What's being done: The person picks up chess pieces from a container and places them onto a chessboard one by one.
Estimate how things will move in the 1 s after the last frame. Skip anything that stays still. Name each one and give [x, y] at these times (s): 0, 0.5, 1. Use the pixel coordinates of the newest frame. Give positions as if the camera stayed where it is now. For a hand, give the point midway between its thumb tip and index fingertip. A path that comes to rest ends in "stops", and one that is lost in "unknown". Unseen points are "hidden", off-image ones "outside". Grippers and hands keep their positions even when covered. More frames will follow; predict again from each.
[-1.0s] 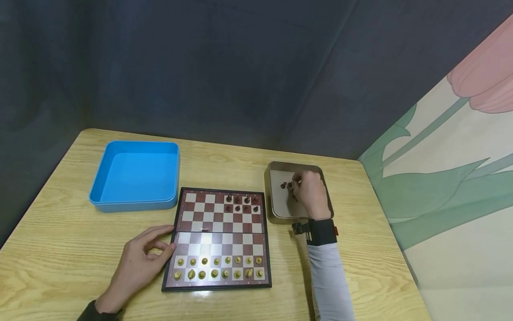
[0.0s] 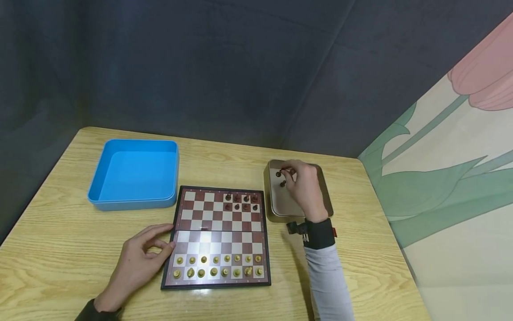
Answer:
tall dark brown chess piece: [279, 174] [269, 174] [258, 176]
right hand: [287, 169] [278, 168] [267, 171]

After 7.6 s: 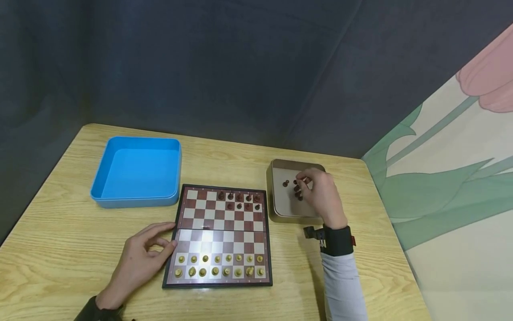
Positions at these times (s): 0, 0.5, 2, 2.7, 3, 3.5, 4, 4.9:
dark brown chess pawn: [296, 182] [281, 184] [248, 197] [234, 198] [226, 199] [222, 203] stops
right hand: [304, 180] [288, 182] [254, 192] [239, 195] [233, 197] [227, 201] stops

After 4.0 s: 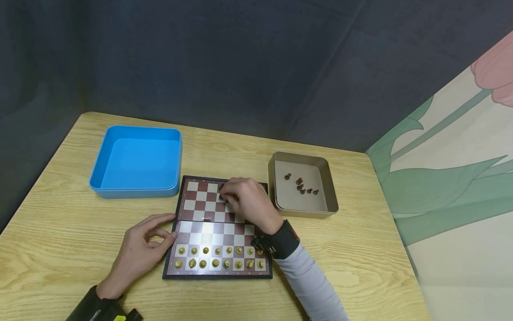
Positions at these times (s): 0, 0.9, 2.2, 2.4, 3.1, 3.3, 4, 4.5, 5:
right hand: [227, 195] [228, 196] [266, 173] [273, 170] [301, 164] [305, 172] [308, 184] stops

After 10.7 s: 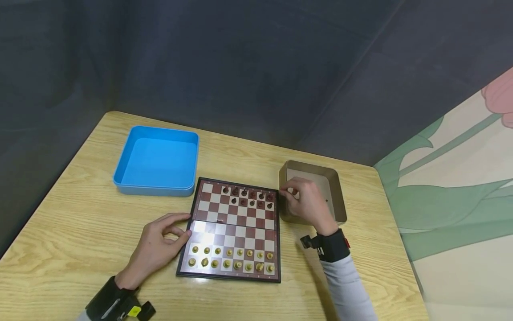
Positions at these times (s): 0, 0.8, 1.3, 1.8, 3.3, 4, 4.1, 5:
dark brown chess pawn: hidden hidden hidden [312, 199] [300, 189] [275, 190] [271, 190] [235, 193]
right hand: [287, 191] [309, 189] [315, 196] [320, 201] [308, 189] [281, 190] [277, 190] [243, 192]

